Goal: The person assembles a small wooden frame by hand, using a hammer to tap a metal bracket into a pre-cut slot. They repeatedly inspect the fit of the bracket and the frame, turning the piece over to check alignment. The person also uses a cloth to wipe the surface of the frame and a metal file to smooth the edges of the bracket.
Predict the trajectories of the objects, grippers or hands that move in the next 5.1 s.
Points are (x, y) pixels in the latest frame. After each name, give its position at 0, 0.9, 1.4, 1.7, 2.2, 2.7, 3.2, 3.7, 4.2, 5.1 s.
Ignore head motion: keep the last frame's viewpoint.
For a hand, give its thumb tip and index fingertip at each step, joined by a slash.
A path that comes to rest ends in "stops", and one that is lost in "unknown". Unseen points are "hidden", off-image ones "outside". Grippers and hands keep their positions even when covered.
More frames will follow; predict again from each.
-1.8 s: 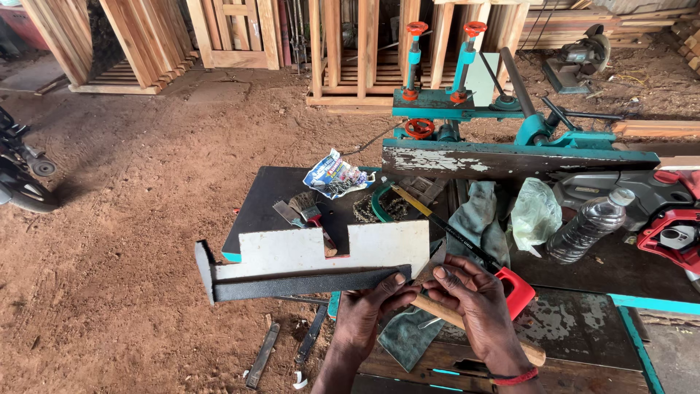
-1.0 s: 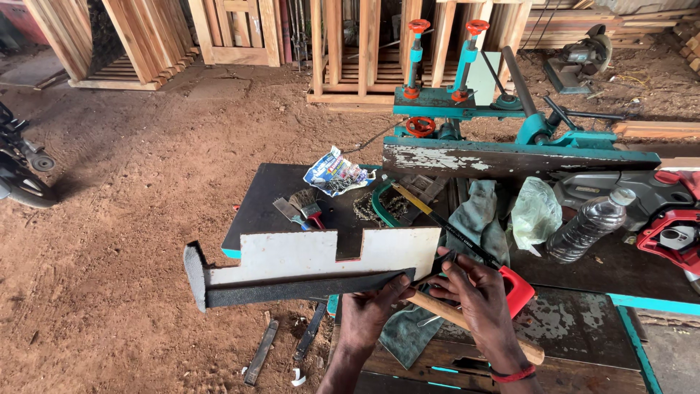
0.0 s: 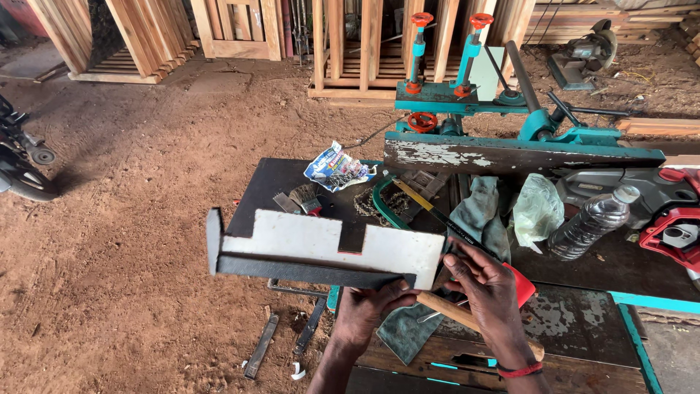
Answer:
notched white and woodgrain board with black metal edging: (328, 252) (330, 248) (334, 251) (332, 259) (334, 259) (334, 259) (283, 281) (286, 266) (322, 258) (374, 260)
long black metal channel strip: hidden hidden hidden hidden hidden hidden (410, 250) (410, 250) (416, 227) (392, 226)
left hand: (402, 283)/(404, 275) (402, 282)/(399, 268) (403, 285)/(399, 272) (403, 286)/(402, 281) (405, 287)/(406, 283) (405, 287)/(406, 281) (344, 298)/(342, 296) (339, 290)/(338, 291) (357, 295)/(355, 282) (392, 316)/(394, 306)
right hand: (452, 262)/(453, 241) (445, 265)/(445, 242) (447, 269)/(448, 246) (453, 266)/(452, 246) (451, 268)/(450, 248) (448, 270)/(449, 252) (456, 269)/(462, 250) (412, 268)/(423, 258) (420, 240)/(416, 244) (398, 234)/(394, 222)

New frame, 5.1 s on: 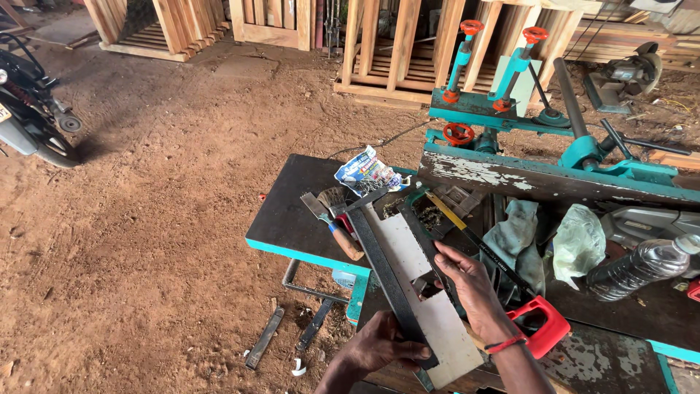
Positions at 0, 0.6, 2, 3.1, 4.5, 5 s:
notched white and woodgrain board with black metal edging: (410, 285) (405, 279) (402, 285) (412, 290) (398, 300) (400, 300)
long black metal channel strip: (428, 246) (423, 254) (424, 275) (439, 286) (401, 269) (400, 267)
left hand: (428, 352)/(428, 338) (426, 346)/(427, 330) (427, 345)/(424, 330) (437, 340)/(419, 309) (408, 302)/(405, 290) (410, 303)/(407, 290)
right hand: (438, 259)/(432, 244) (438, 269)/(435, 256) (437, 287)/(430, 275) (437, 284)/(440, 268) (432, 302)/(431, 274) (429, 294)/(427, 271)

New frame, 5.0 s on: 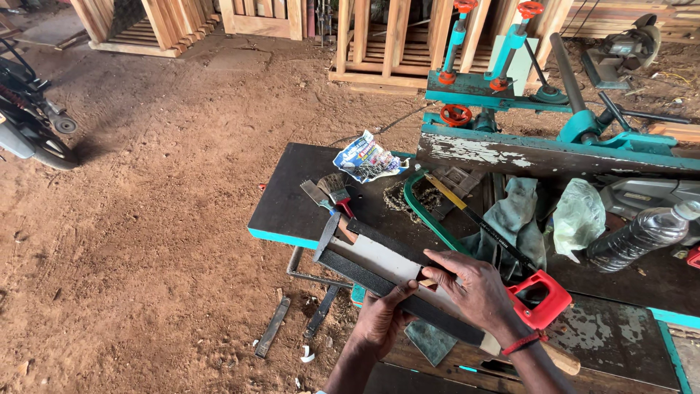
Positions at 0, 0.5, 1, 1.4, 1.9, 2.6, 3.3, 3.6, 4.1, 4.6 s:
notched white and woodgrain board with black metal edging: (401, 281) (401, 277) (400, 276) (399, 275) (399, 274) (398, 276) (397, 278) (390, 277) (377, 280) (376, 279)
long black metal channel strip: (400, 250) (403, 248) (402, 248) (403, 247) (406, 244) (405, 248) (399, 245) (396, 250) (386, 258) (386, 251)
left hand: (412, 284)/(408, 272) (407, 279)/(404, 269) (405, 278)/(408, 271) (404, 276)/(412, 272) (400, 275)/(408, 270) (395, 273)/(405, 266) (389, 271)/(396, 268) (374, 263)/(376, 269) (357, 262)/(365, 266) (375, 267)/(370, 267)
right hand: (430, 274)/(427, 252) (435, 278)/(433, 253) (435, 278)/(434, 255) (437, 279)/(436, 256) (437, 277)/(438, 255) (446, 289)/(446, 261) (441, 282)/(434, 262) (443, 281)/(433, 265) (432, 283)/(423, 277) (402, 276)/(402, 257)

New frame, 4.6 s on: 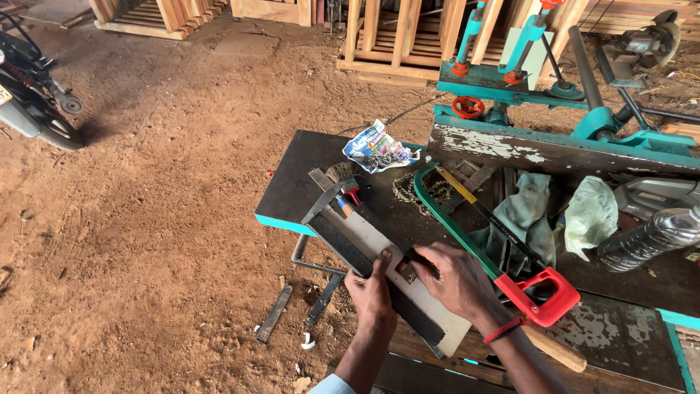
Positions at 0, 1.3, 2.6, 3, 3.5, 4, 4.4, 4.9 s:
notched white and woodgrain board with black metal edging: (386, 268) (412, 293) (415, 292) (415, 293) (401, 283) (400, 261) stops
long black metal channel strip: (398, 240) (424, 254) (437, 256) (444, 250) (436, 223) stops
left hand: (385, 256)/(381, 255) (395, 278)/(404, 288) (398, 288)/(410, 295) (399, 283)/(398, 292) (378, 278)/(391, 286) (389, 268)/(396, 265) (392, 269)/(396, 270) (390, 269)/(389, 268)
right hand: (414, 265)/(414, 246) (434, 275)/(442, 256) (441, 286)/(445, 273) (444, 275)/(451, 267) (466, 249)/(468, 242) (479, 277)/(478, 260) stops

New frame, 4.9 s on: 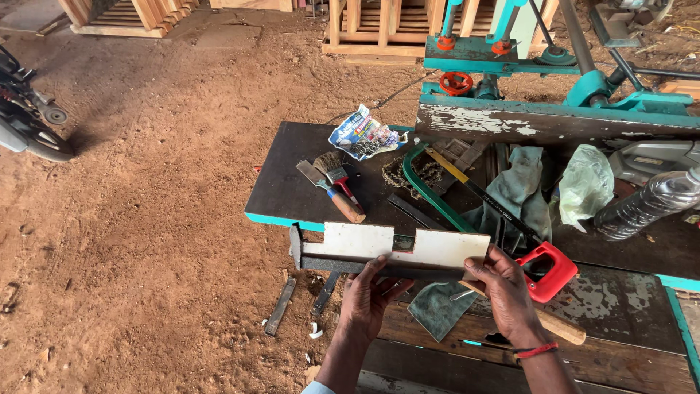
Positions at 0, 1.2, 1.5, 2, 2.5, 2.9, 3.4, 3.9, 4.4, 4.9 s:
notched white and woodgrain board with black metal edging: (390, 251) (386, 250) (385, 250) (386, 253) (381, 251) (382, 253) (411, 259) (422, 261) (405, 258) (412, 261)
left hand: (380, 260)/(380, 259) (377, 261)/(384, 260) (375, 259)/(384, 259) (376, 263)/(381, 267) (369, 261)/(377, 263) (371, 262)/(379, 263) (387, 263)/(395, 267) (375, 265)/(379, 269) (363, 267)/(379, 264) (355, 260)/(366, 264)
right hand: (471, 262)/(466, 247) (482, 262)/(472, 252) (476, 269)/(473, 251) (476, 272)/(473, 259) (493, 273)/(490, 263) (479, 275)/(474, 265) (491, 269)/(488, 262) (504, 263)/(493, 260) (476, 261)/(462, 251) (479, 262)/(465, 254)

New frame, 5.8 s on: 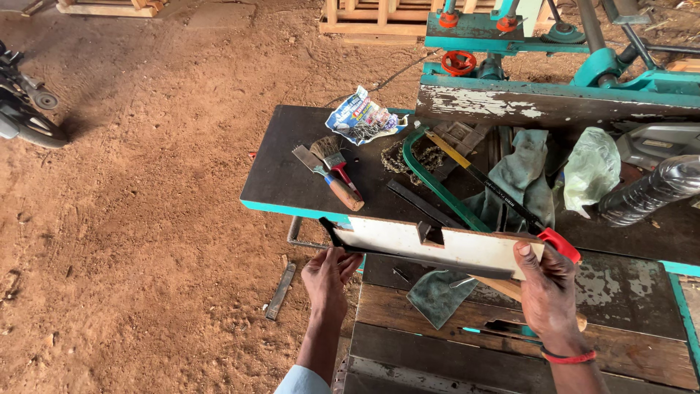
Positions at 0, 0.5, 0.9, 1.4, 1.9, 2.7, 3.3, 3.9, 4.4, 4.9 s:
notched white and woodgrain board with black metal edging: (432, 247) (434, 247) (436, 244) (415, 241) (403, 235) (419, 261) (418, 259) (416, 257) (416, 256) (405, 249)
left hand: (337, 247)/(343, 243) (330, 247)/(338, 246) (334, 245)/(345, 248) (375, 246)/(386, 249) (369, 243)/(379, 247) (372, 260)/(386, 227) (373, 254)/(383, 228) (368, 254)/(383, 228) (370, 257)/(380, 228) (364, 240)/(374, 236)
right hand: (523, 250)/(514, 242) (527, 252)/(519, 244) (528, 241)/(522, 260) (524, 228)/(492, 227) (481, 246)/(477, 249) (508, 276)/(508, 218) (504, 268)/(503, 221) (499, 258)/(500, 222) (497, 256)/(500, 222) (476, 259)/(479, 236)

